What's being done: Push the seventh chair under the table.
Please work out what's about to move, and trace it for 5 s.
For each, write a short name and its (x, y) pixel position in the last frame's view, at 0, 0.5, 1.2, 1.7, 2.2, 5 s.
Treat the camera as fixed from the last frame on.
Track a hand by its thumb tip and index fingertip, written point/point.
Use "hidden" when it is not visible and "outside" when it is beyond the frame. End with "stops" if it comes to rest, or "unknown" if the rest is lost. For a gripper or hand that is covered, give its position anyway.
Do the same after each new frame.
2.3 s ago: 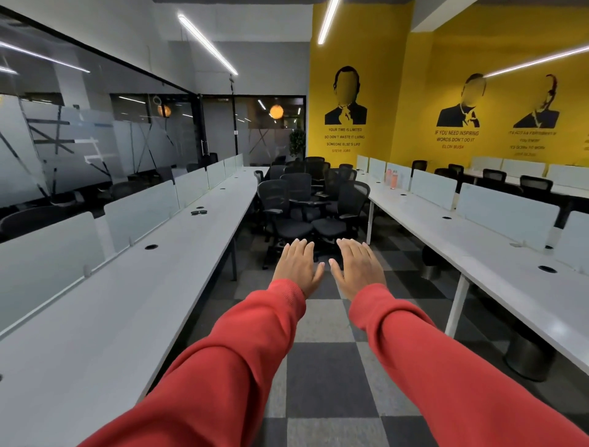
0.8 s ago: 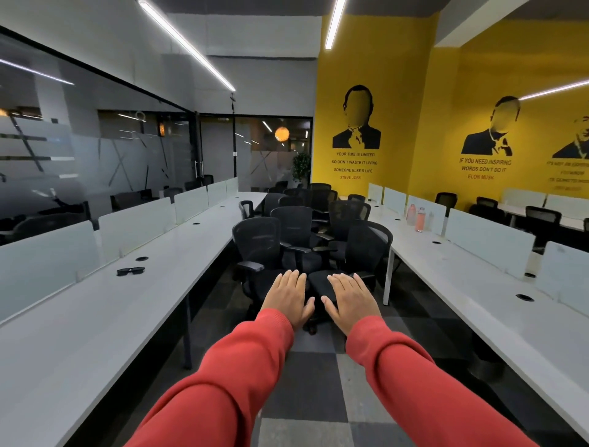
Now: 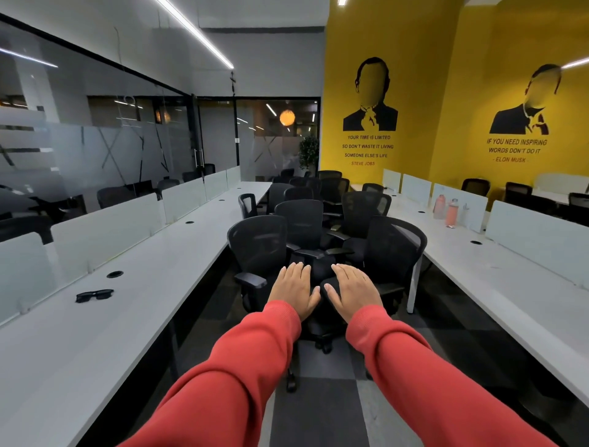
black mesh office chair: (269, 275) (269, 275) (269, 275) (269, 275) (269, 275) (252, 297)
left hand: (319, 285)/(305, 266) (298, 270)/(289, 259) (279, 246)/(273, 235) (249, 236)/(247, 227) (238, 232)/(238, 225) (220, 271)/(219, 264)
right hand: (327, 284)/(335, 271) (301, 271)/(306, 265) (281, 245)/(284, 238) (254, 233)/(257, 228) (247, 225)/(250, 223) (224, 258)/(231, 260)

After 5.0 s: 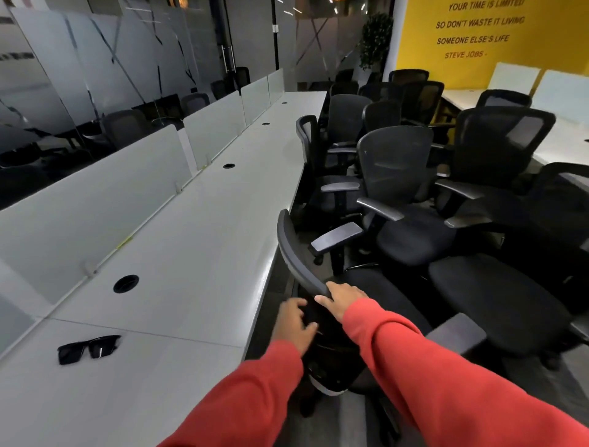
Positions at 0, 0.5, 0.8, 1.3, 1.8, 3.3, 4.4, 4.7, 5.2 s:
black mesh office chair: (345, 318) (357, 332) (373, 351) (418, 404) outside outside hidden hidden hidden
left hand: (311, 326)/(304, 306) (336, 319)/(322, 287) (375, 357)/(344, 320) outside/(444, 424) outside unknown
right hand: (317, 297)/(329, 296) (394, 351)/(392, 329) (426, 388)/(451, 370) outside outside unknown

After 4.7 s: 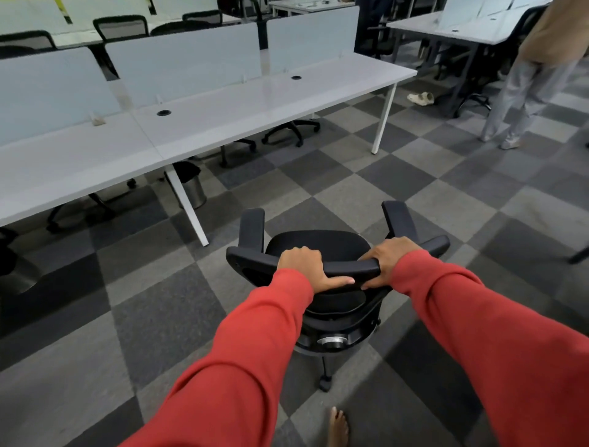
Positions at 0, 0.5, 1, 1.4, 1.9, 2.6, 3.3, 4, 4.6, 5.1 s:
black mesh office chair: (327, 293) (371, 243) (400, 202) (407, 174) (416, 139) (425, 111) (420, 91) (421, 80) (411, 77) (413, 73)
left hand: (355, 280)/(313, 271) (401, 229)/(365, 227) (400, 195)/(376, 189) (414, 161)/(391, 160) (427, 126)/(406, 129) (431, 98)/(410, 103) (432, 78)/(412, 85) (428, 67)/(410, 75) (415, 64)/(397, 71) (404, 59)/(393, 72)
right hand: (362, 285)/(357, 263) (404, 233)/(402, 221) (423, 194)/(422, 186) (431, 164)/(430, 158) (439, 129)/(438, 126) (439, 103)/(426, 100) (437, 81)/(426, 81) (427, 72)/(419, 72) (415, 71)/(406, 69) (415, 52)/(405, 64)

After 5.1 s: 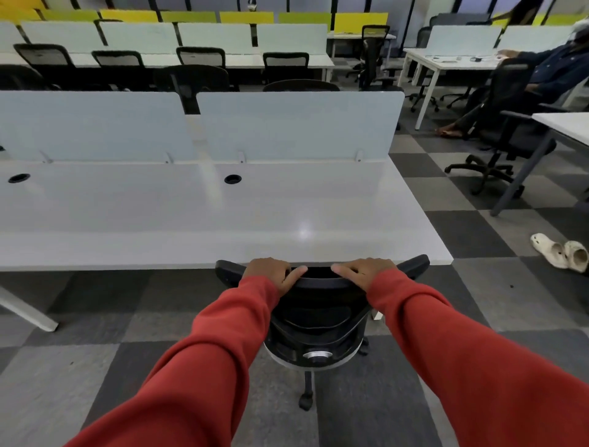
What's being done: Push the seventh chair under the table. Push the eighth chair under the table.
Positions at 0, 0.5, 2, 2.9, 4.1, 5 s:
black mesh office chair: (317, 312) (311, 338) hidden hidden hidden hidden
left hand: (305, 269)/(289, 276) (200, 285)/(176, 264) outside unknown
right hand: (330, 272)/(331, 269) (206, 286)/(204, 266) outside outside outside outside

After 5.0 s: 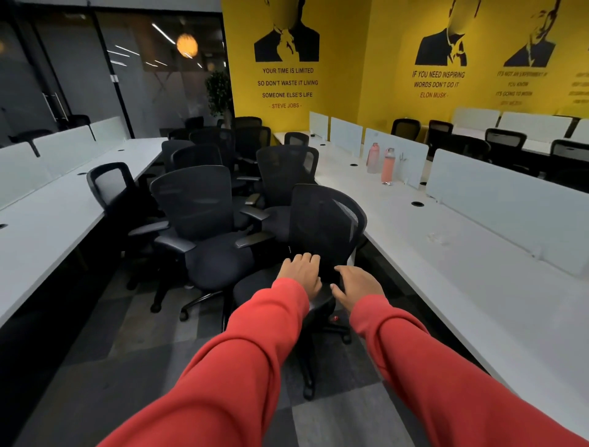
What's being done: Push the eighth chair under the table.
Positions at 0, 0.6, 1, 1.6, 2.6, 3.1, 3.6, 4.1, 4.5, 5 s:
black mesh office chair: (308, 263) (308, 263) (308, 263) (308, 263) (301, 264) (303, 274) (304, 294) (306, 306) (311, 310) (305, 317)
left hand: (318, 276)/(315, 259) (335, 231)/(332, 219) (330, 220)/(327, 211) (346, 204)/(340, 199) (355, 205)/(340, 197) (363, 227)/(350, 216) (348, 259)/(325, 264) (351, 272)/(324, 277) (355, 275)/(327, 274) (333, 290)/(305, 287)
right hand: (332, 282)/(337, 265) (353, 234)/(354, 224) (347, 222)/(348, 214) (361, 208)/(358, 204) (353, 206)/(339, 196) (359, 222)/(349, 212) (356, 257)/(344, 248) (357, 270)/(348, 262) (360, 273)/(345, 262) (341, 286)/(336, 274)

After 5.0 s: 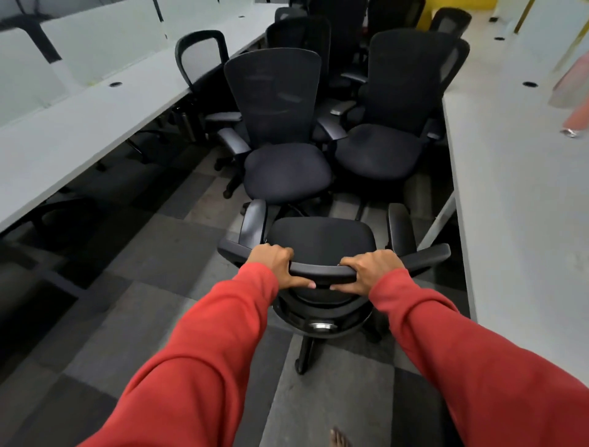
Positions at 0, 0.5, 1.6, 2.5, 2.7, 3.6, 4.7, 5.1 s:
black mesh office chair: (322, 275) (283, 297) (126, 405) outside outside outside outside outside
left hand: (313, 285)/(282, 263) (229, 339)/(196, 310) outside outside unknown
right hand: (329, 285)/(340, 261) (259, 342)/(279, 318) outside outside outside unknown

